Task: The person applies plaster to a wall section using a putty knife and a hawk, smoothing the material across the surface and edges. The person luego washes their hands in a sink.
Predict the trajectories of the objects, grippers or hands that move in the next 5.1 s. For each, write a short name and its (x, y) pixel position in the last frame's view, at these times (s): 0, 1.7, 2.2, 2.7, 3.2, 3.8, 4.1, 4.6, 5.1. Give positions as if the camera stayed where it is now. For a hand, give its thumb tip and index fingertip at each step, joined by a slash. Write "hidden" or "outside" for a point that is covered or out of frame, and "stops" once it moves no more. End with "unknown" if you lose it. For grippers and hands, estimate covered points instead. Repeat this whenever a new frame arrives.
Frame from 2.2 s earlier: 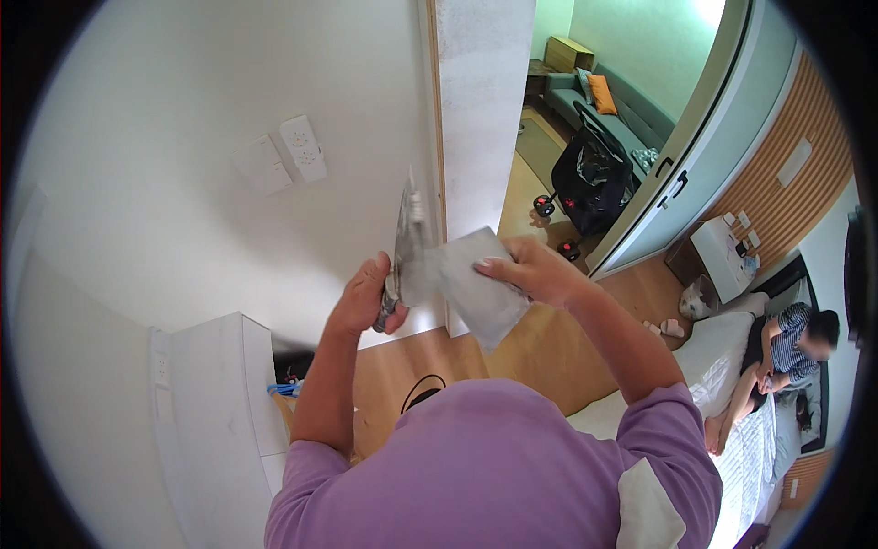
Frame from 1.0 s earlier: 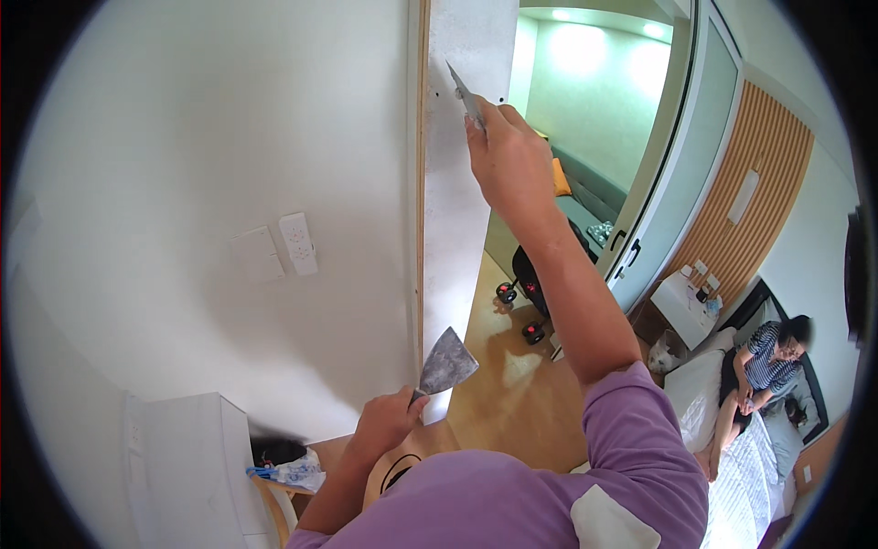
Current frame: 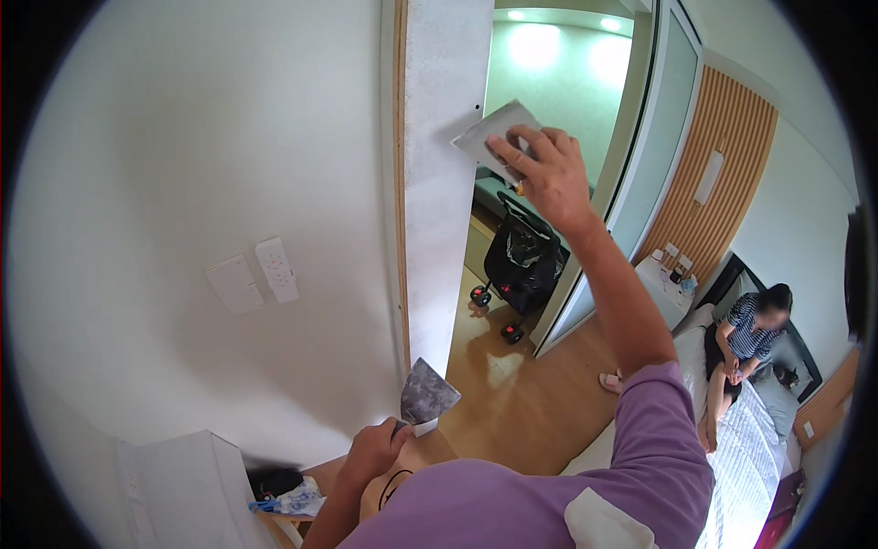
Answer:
wide putty knife with handle: (424, 399) (464, 360) (453, 324) (437, 291) (454, 356) (428, 372) (433, 374) (435, 379) (439, 381)
rectangular metal scraper blade: (499, 141) (487, 142) (513, 255) (491, 288) outside outside outside outside outside
left hand: (410, 429)/(396, 435) (453, 390)/(453, 408) (432, 356)/(443, 382) (442, 342)/(436, 352) (438, 394)/(431, 400) (416, 407)/(415, 412) (421, 408)/(415, 416) (426, 414)/(418, 420) (428, 416)/(419, 422)
right hand: (518, 162)/(491, 140) (503, 158)/(478, 140) (539, 273)/(515, 259) (504, 291)/(491, 286) (517, 13)/(522, 11) outside outside outside outside

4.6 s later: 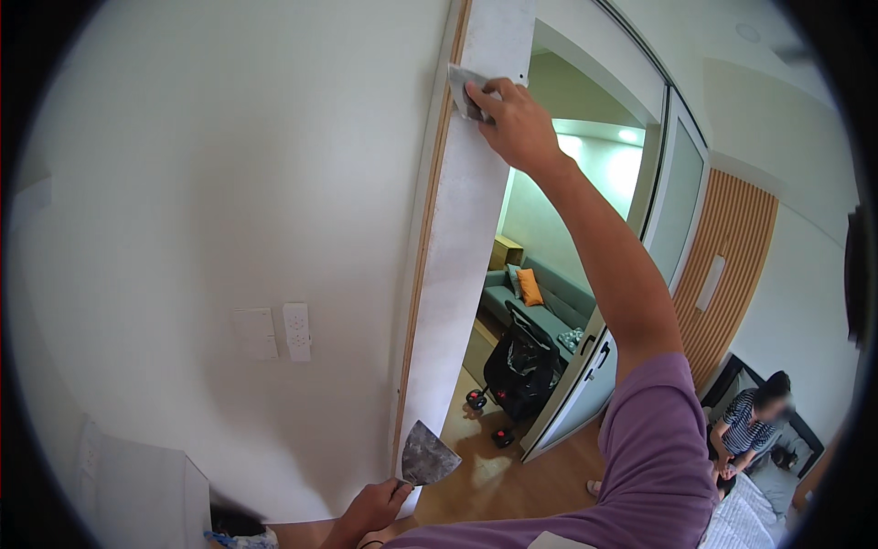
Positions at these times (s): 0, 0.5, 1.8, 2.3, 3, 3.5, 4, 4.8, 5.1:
wide putty knife with handle: (425, 460) (428, 463) (441, 401) (404, 295) (403, 314) (348, 282) (349, 287) (357, 291) (359, 293)
rectangular metal scraper blade: (471, 93) (482, 108) (497, 237) (512, 305) (554, 5) outside outside outside outside
left hand: (411, 489)/(401, 494) (413, 491)/(402, 496) (413, 429)/(421, 457) (392, 346)/(408, 364) (378, 356)/(381, 368) (337, 323)/(350, 335) (338, 330)/(351, 340) (342, 331)/(350, 343) (346, 334)/(355, 344)
right hand: (492, 110)/(478, 84) (512, 122)/(497, 105) (536, 245)/(510, 238) (525, 304)/(515, 294) (560, 10)/(559, 12) outside outside outside outside

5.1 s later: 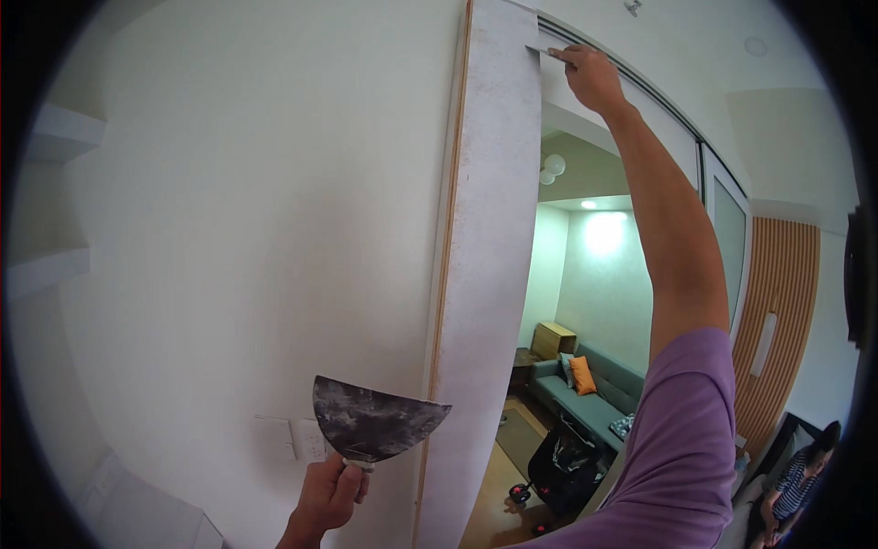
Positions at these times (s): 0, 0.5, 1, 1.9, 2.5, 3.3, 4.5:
wide putty knife with handle: (372, 425) (394, 424) (416, 463) (420, 473) (419, 461) (424, 460) outside
rectangular metal scraper blade: (543, 52) (546, 67) (479, 404) (564, 96) (542, 49) (549, 61) (593, 529)
left hand: (354, 465)/(366, 471) (368, 464)/(383, 477) (364, 478)/(379, 506) (386, 505)/(373, 508) (396, 503)/(394, 510) (394, 500)/(393, 507) outside
right hand: (570, 64)/(547, 51) (568, 73)/(543, 60) (521, 440)/(469, 429) (580, 112)/(580, 103) (563, 67)/(551, 52) (578, 71)/(547, 54) (601, 511)/(583, 523)

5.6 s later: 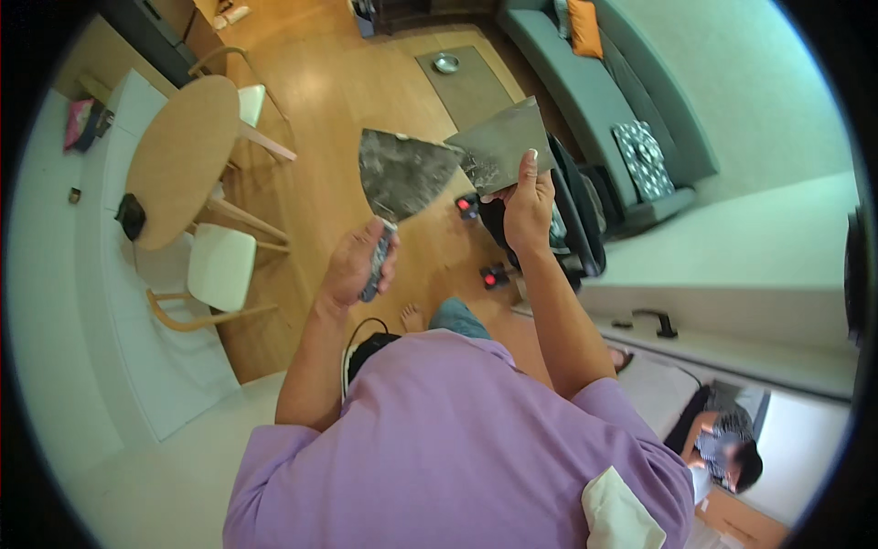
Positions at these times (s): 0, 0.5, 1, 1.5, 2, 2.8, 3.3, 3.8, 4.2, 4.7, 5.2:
wide putty knife with handle: (402, 183) (341, 10) outside outside outside outside outside outside outside stops
rectangular metal scraper blade: (502, 145) outside outside outside outside outside outside outside outside outside outside
left hand: (374, 215)/(396, 240) (328, 25)/(340, 44) outside outside outside outside outside outside outside stops
right hand: (534, 151)/(508, 151) outside outside outside outside outside outside outside outside outside outside

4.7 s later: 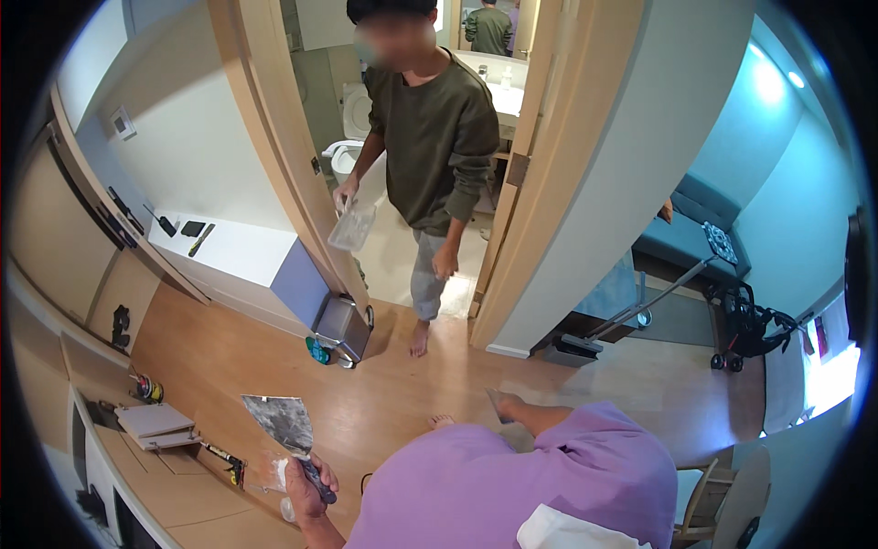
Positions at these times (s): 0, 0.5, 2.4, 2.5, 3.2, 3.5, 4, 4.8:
wide putty knife with handle: (288, 428) (290, 433) (310, 444) (309, 444) (288, 449) (292, 452) (301, 453) (310, 454)
rectangular metal scraper blade: (499, 405) (479, 389) (486, 369) (485, 368) (483, 372) (481, 370) (480, 370) (500, 346)
left hand: (283, 457)/(315, 464) (290, 460)/(322, 468) (304, 476)/(335, 478) (303, 476)/(334, 478) (283, 471)/(321, 470) (285, 473)/(325, 477) (289, 476)/(337, 482) (297, 477)/(340, 484)
right hand: (490, 406)/(497, 406) (486, 389)/(492, 391) (486, 366)/(488, 362) (486, 367)/(488, 363) (480, 367)/(488, 369) (480, 370)/(489, 372) (480, 370)/(488, 371) (492, 337)/(502, 335)

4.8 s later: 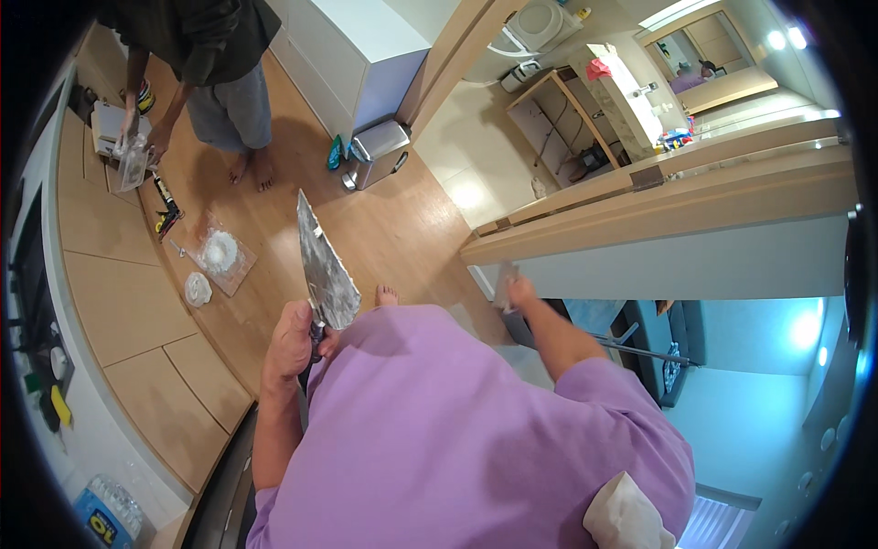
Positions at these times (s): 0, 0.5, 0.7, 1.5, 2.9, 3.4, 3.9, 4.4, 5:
wide putty knife with handle: (327, 279) (312, 296) (294, 299) (323, 275) (277, 275) (274, 184) (226, 192) (216, 314) (164, 267)
rectangular metal scraper blade: (505, 287) (584, 156) (556, 162) (512, 291) (420, 209) (382, 223) (260, 259) (181, 216) (223, 249)
left hand: (298, 300)/(332, 330) (292, 321)/(331, 337) (277, 327)/(314, 348) (295, 306)/(323, 338) (257, 280)/(299, 310) (290, 227)/(313, 242) (299, 270)/(277, 232) (197, 337)/(237, 348) (153, 292)/(182, 319)
right hand: (506, 275)/(511, 279) (584, 153)/(587, 149) (558, 150)/(562, 149) (513, 287)/(519, 283) (431, 218)/(422, 227) (410, 250)/(402, 211) (313, 278)/(279, 232) (202, 229)/(196, 216) (212, 229)/(218, 238)

